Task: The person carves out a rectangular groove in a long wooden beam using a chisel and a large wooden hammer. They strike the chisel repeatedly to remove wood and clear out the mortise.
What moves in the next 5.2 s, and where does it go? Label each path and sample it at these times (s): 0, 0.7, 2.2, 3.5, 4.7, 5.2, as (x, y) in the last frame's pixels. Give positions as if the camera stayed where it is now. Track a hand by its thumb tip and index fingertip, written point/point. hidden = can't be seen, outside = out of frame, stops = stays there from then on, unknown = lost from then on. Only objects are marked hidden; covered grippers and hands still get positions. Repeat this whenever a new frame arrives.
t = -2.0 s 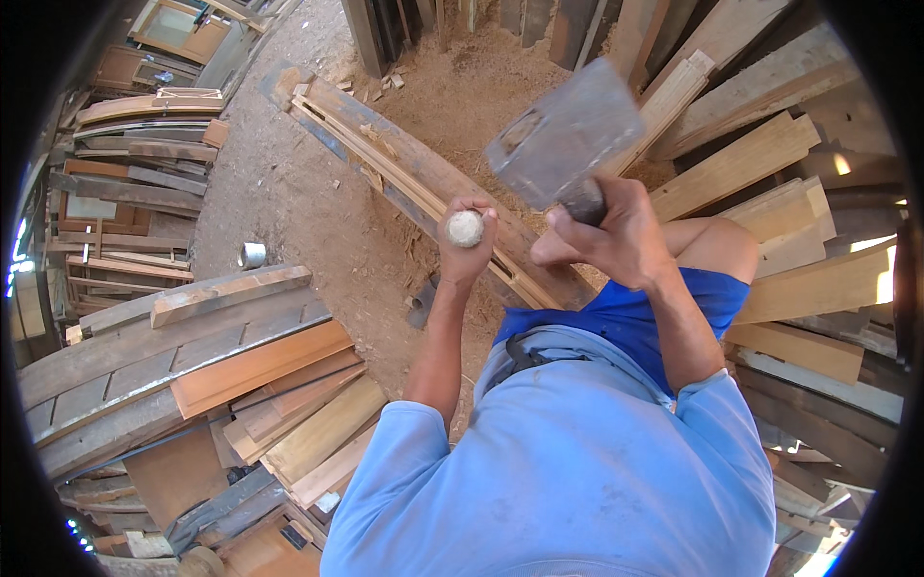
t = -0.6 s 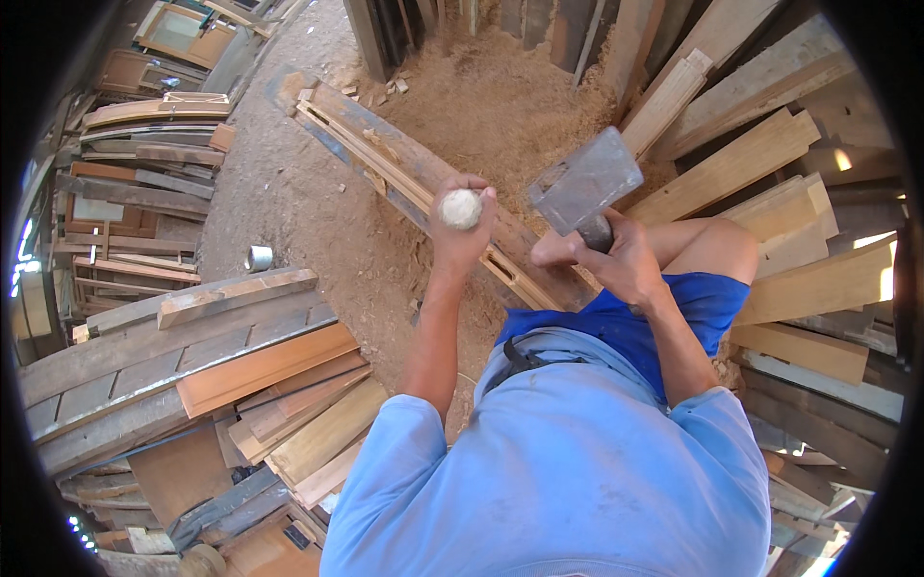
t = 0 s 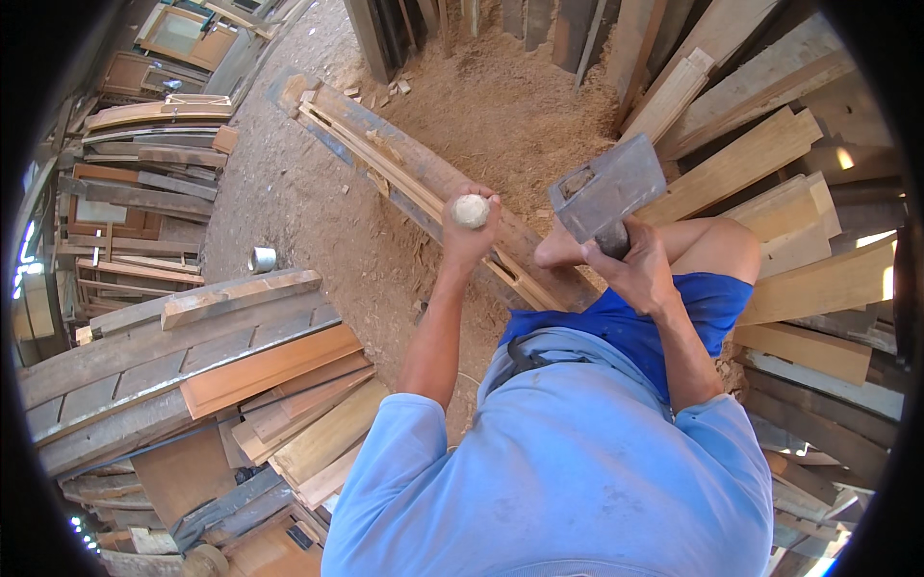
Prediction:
hatchet-style hammer with dark handle: (609, 213) (594, 193) (527, 197) (475, 188) (512, 228) (505, 226)
wide chisel with pale-topped handle: (471, 213) (479, 220) (452, 232) (408, 304) (473, 350) (470, 336)
left hand: (495, 198)/(489, 198) (502, 208)/(496, 204) (473, 216)/(463, 210) (419, 294)/(411, 292) (479, 336)/(479, 332) (487, 327)/(487, 318)
right hand: (586, 248)/(590, 232) (564, 231)/(570, 216) (523, 245)/(524, 224) (489, 219)/(490, 195) (505, 241)/(521, 224) (500, 242)/(514, 224)

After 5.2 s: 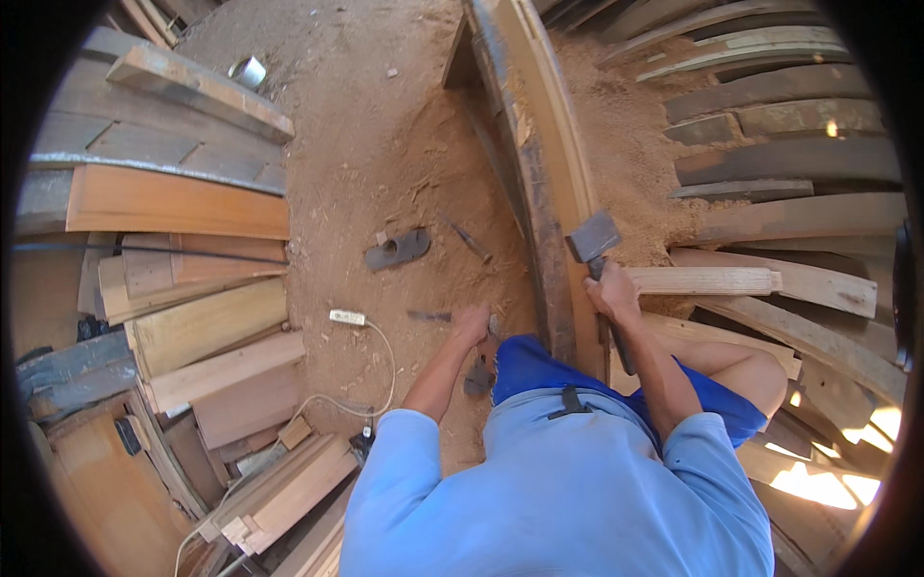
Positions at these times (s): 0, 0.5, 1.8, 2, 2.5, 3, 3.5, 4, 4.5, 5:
hatchet-style hammer with dark handle: (601, 271) (610, 277) (656, 294) (626, 294) (586, 269) (637, 293) (788, 371) (816, 392) (782, 297) (776, 293)
wide chisel with pale-topped handle: (448, 317) (442, 302) (415, 272) stops
narrow chisel with wooden handle: (471, 241) (471, 241) (467, 230) (479, 236) (499, 228) (582, 259) (686, 299) (690, 302) (686, 303) (688, 338)
left hand: (482, 325)/(484, 314) (466, 330)/(464, 322) (495, 263)/(487, 255) (495, 268)/(486, 257) (498, 244)/(481, 222) (596, 252)/(573, 233) (685, 283)/(675, 283) (674, 298)/(668, 286) (679, 290)/(673, 288) (668, 318)/(665, 319)
right hand: (590, 281)/(604, 273) (596, 283)/(608, 275) (613, 326)/(619, 314) (605, 311)/(611, 301) (581, 285)/(594, 274) (622, 296)/(624, 284) (775, 380)/(772, 364) (805, 397)/(804, 386) (756, 337)/(761, 322) (746, 346)/(753, 328)

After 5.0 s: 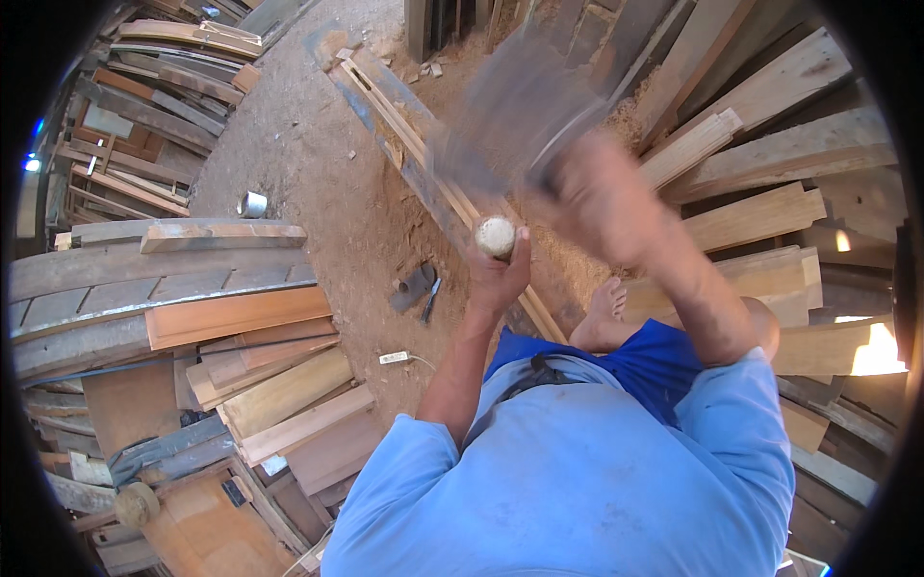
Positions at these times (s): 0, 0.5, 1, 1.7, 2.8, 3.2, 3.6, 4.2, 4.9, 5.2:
hatchet-style hammer with dark handle: (527, 127) (627, 73) (605, 213) (692, 196) (608, 231) (596, 226) (628, 179) (568, 208) (538, 194) (580, 280)
narrow chisel with wooden handle: (495, 239) (494, 247) (481, 262) (447, 210) (537, 258) (525, 240) (508, 223) (502, 230) (480, 236) (448, 211)
left hand: (521, 232)/(518, 234) (520, 237)/(508, 229) (505, 242)/(495, 249) (478, 181)/(450, 186) (560, 247)/(553, 235) (551, 228)/(539, 226) (536, 217)/(524, 218) (532, 219)/(518, 216) (500, 208)/(492, 207) (453, 180)/(450, 183)
right hand: (537, 205)/(538, 182) (537, 158)/(555, 128) (581, 253)/(577, 223) (642, 224)/(644, 199) (603, 252)/(604, 237) (588, 232)/(592, 219) (606, 203)/(607, 207) (573, 226)/(576, 216) (536, 234)/(541, 214) (541, 272)/(549, 270)

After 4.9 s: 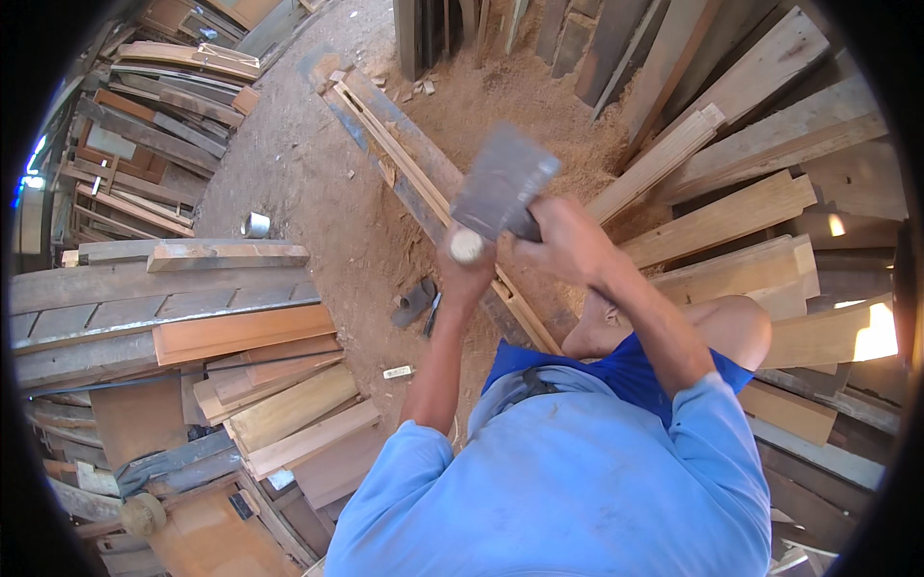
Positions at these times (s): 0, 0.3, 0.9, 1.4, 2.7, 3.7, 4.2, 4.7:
hatchet-style hammer with dark handle: (517, 202) (568, 285) (583, 274) (567, 278) (579, 262) (576, 273) (600, 281) (614, 276)
narrow chisel with wooden handle: (466, 247) (438, 224) (444, 226) (433, 222) (421, 220) (444, 220) (446, 221) (432, 196)
left hand: (484, 219)/(476, 218) (441, 194)/(439, 197) (434, 190)/(428, 192) (429, 179)/(424, 182) (434, 190)/(429, 198) (442, 190)/(439, 194) (441, 182)/(438, 186) (457, 193)/(441, 192)
right hand: (516, 241)/(521, 221) (529, 279)/(538, 277) (537, 271)/(545, 269) (532, 276)/(540, 272) (541, 268)/(551, 259) (546, 290)/(552, 277) (570, 293)/(579, 294) (579, 289)/(588, 291)

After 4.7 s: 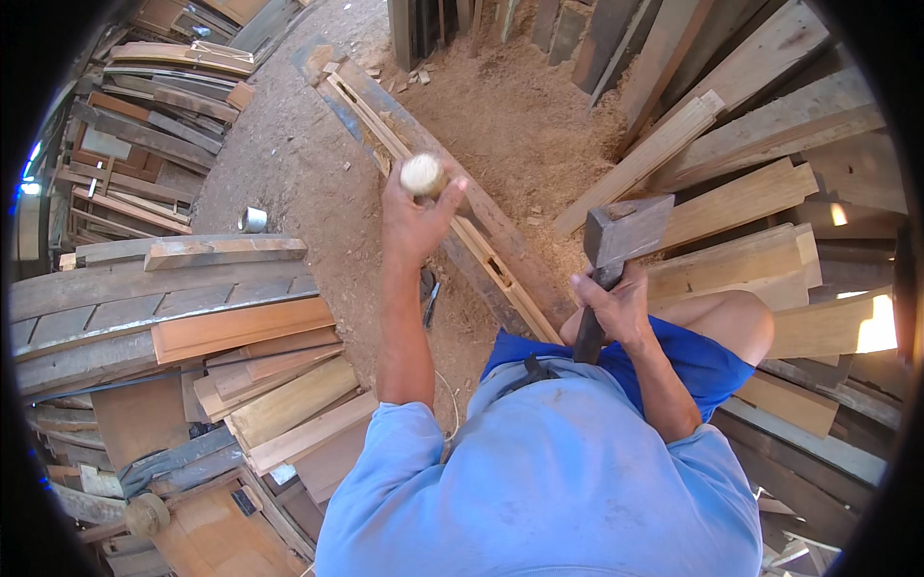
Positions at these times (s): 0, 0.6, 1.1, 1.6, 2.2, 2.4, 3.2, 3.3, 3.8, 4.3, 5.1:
hatchet-style hammer with dark handle: (612, 263) (667, 234) (698, 244) (681, 224) (545, 250) (594, 229) (638, 256) (642, 265) (628, 279) (625, 282) (671, 237)
narrow chisel with wooden handle: (426, 183) (427, 246) (433, 242) (458, 239) (481, 268) (482, 267) (554, 321) (538, 291) (438, 194) (452, 296) (427, 199)
left hand: (451, 180)/(435, 180) (458, 228)/(443, 229) (463, 228)/(448, 228) (489, 234)/(475, 230) (517, 267)/(512, 249) (509, 257)/(498, 255) (575, 336)/(581, 327) (556, 290)/(554, 282) (453, 199)/(434, 184) (495, 273)/(490, 257) (454, 180)/(443, 183)
right hand: (577, 276)/(586, 278) (605, 252)/(619, 244) (616, 247)/(643, 226) (558, 236)/(575, 220) (556, 275)/(554, 253) (572, 271)/(567, 252) (602, 279)/(613, 276) (603, 290)/(614, 286) (589, 295)/(599, 295) (587, 298)/(597, 298) (614, 257)/(627, 251)

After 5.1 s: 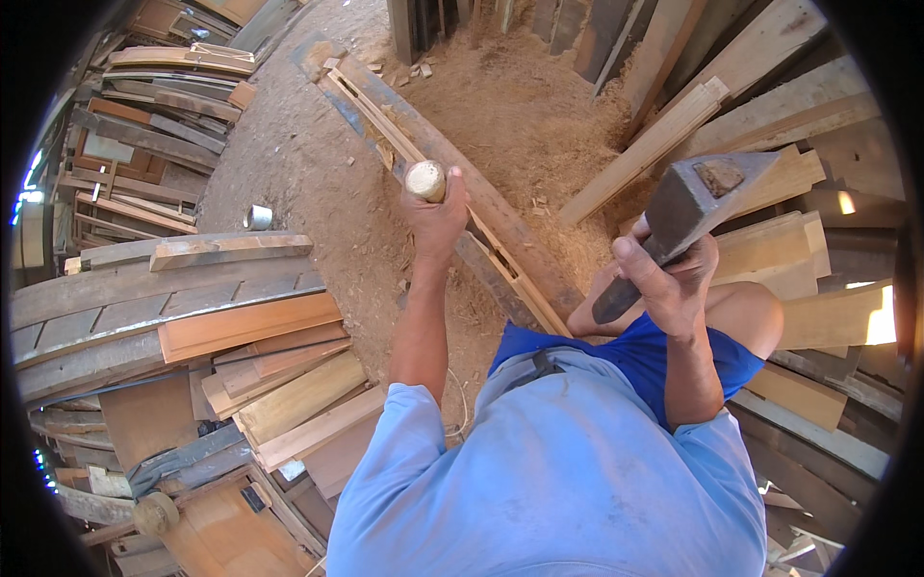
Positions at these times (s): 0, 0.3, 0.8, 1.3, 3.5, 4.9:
hatchet-style hammer with dark handle: (679, 224) (692, 221) (556, 221) (621, 268) (577, 250) (508, 471)
narrow chisel with wooden handle: (430, 189) (480, 219) (436, 207) (440, 187) hidden hidden
long grooved wooden beam with mortises: (462, 213) (462, 213) (462, 213) (462, 213) (504, 233) (528, 411)
left hand: (457, 170)/(447, 173) (502, 223)/(494, 217) (464, 198)/(457, 195) (476, 170)/(468, 172) (496, 258)/(511, 245) (505, 357)/(502, 367)
right hand: (621, 245)/(634, 239) (627, 235)/(642, 226) (538, 268)/(540, 245) (585, 291)/(590, 280) (532, 250)/(547, 254) (507, 463)/(521, 467)

